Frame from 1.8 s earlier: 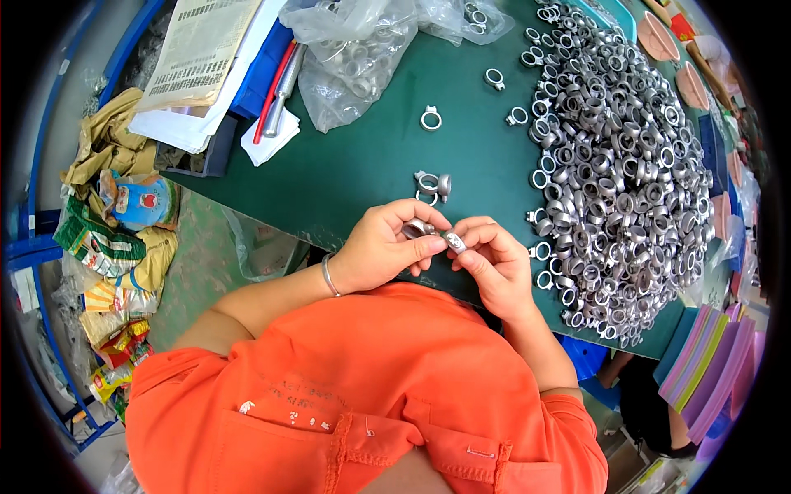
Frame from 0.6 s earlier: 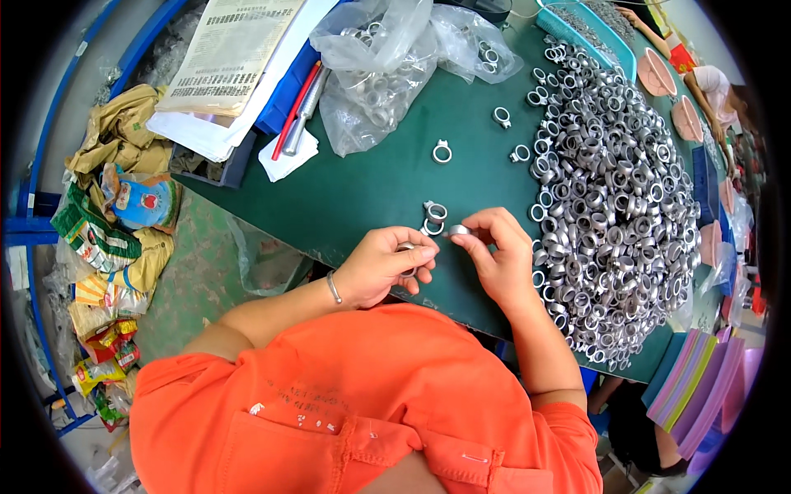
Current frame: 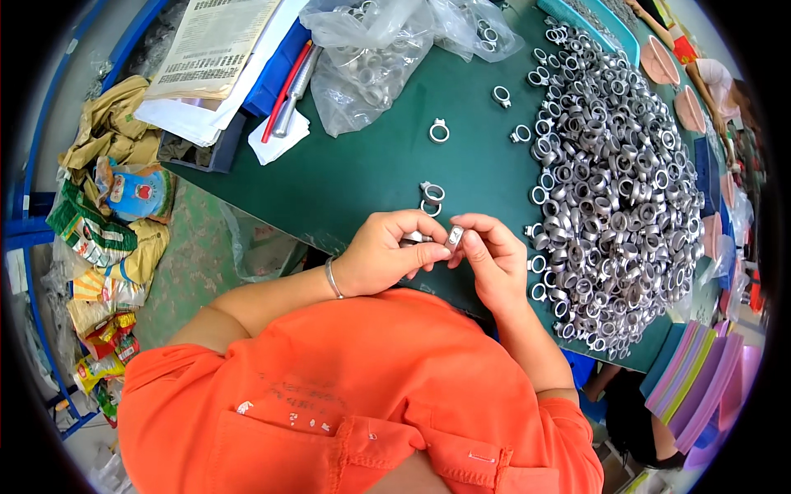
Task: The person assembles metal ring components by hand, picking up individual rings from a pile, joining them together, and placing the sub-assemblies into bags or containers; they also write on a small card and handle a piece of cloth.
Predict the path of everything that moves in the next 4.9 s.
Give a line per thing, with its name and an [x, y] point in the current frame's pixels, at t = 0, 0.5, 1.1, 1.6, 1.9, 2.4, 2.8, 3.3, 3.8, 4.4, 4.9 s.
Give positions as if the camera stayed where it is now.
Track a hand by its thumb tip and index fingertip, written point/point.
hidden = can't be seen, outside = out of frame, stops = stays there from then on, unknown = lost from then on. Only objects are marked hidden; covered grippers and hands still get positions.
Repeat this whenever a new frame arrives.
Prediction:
small bunch of metal rings: [414, 240] [412, 231] [268, 250] hidden hidden hidden hidden hidden hidden hidden hidden
silver metal ring: [434, 191] [434, 191] [433, 189] [459, 186] [449, 192] [452, 223] [456, 228] [420, 215] [377, 221] [388, 243] hidden
silver metal ring: [430, 206] [430, 206] [430, 206] [430, 206] [430, 206] [430, 206] [430, 206] [430, 206] [436, 222] [449, 242] [358, 233]
left hand: [442, 247]/[445, 244] [434, 228]/[447, 226] [266, 234]/[272, 229] [301, 238]/[299, 235] [354, 260]/[354, 255] [443, 233]/[444, 222] [440, 237]/[447, 228] [402, 195]/[427, 207] [404, 217]/[411, 216] [425, 242]/[428, 244] [342, 217]/[357, 227]
right hand: [464, 237]/[455, 221] [451, 253]/[476, 240] [436, 202]/[446, 198] [460, 197]/[467, 193] [450, 208]/[452, 200] [445, 240]/[461, 224] [462, 238]/[469, 219] [452, 239]/[447, 230] [443, 231]/[442, 224] [451, 258]/[451, 256] [445, 142]/[446, 133]

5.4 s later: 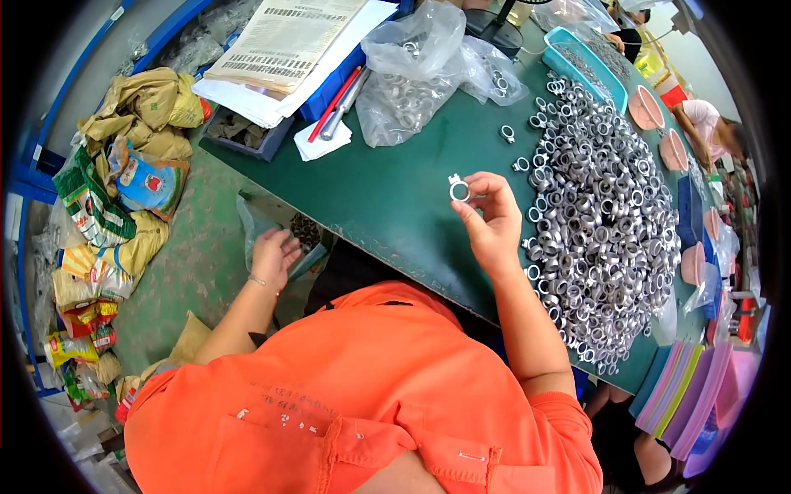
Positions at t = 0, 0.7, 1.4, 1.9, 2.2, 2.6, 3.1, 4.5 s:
silver metal ring: [460, 190] [488, 258] [474, 226] [449, 182] [464, 188] [454, 185] [450, 177] hidden
silver metal ring: [522, 164] [522, 164] [522, 164] [500, 178] [496, 194] [483, 192] [458, 191] hidden
silver metal ring: hidden hidden hidden [533, 298] [533, 298] [533, 298] [533, 298] [528, 270]
left hand: [288, 228]/[287, 227] [483, 270]/[497, 216] [483, 212]/[495, 220] [473, 191]/[471, 192] [488, 194]/[486, 199] [476, 187]/[483, 192] [471, 178]/[473, 185] [471, 260]/[472, 268]
right hand: [456, 204]/[470, 190] [504, 258]/[509, 247] [517, 231]/[517, 220] [505, 193]/[506, 189] [494, 212]/[495, 205] [487, 214]/[490, 200] [500, 151]/[503, 148] [529, 284]/[531, 274]

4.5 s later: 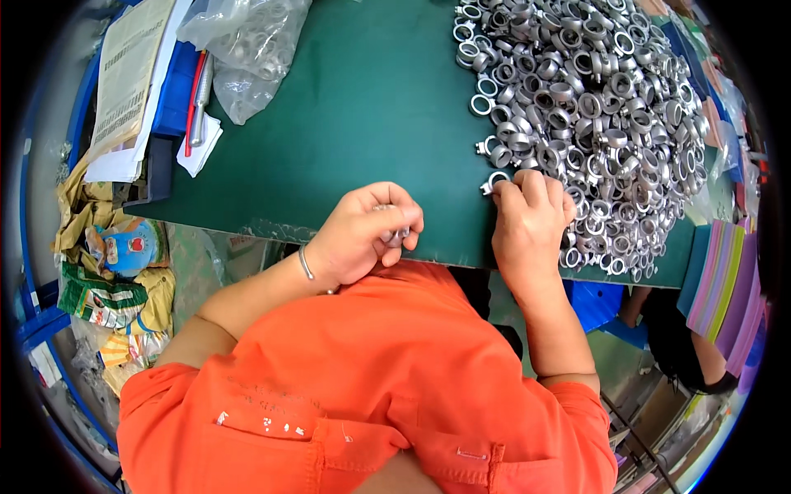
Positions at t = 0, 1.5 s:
silver metal ring: [498, 184] [252, 252]
left hand: [405, 204]/[412, 212] [239, 239]/[251, 238]
right hand: [507, 202]/[504, 188] [475, 205]/[485, 182]

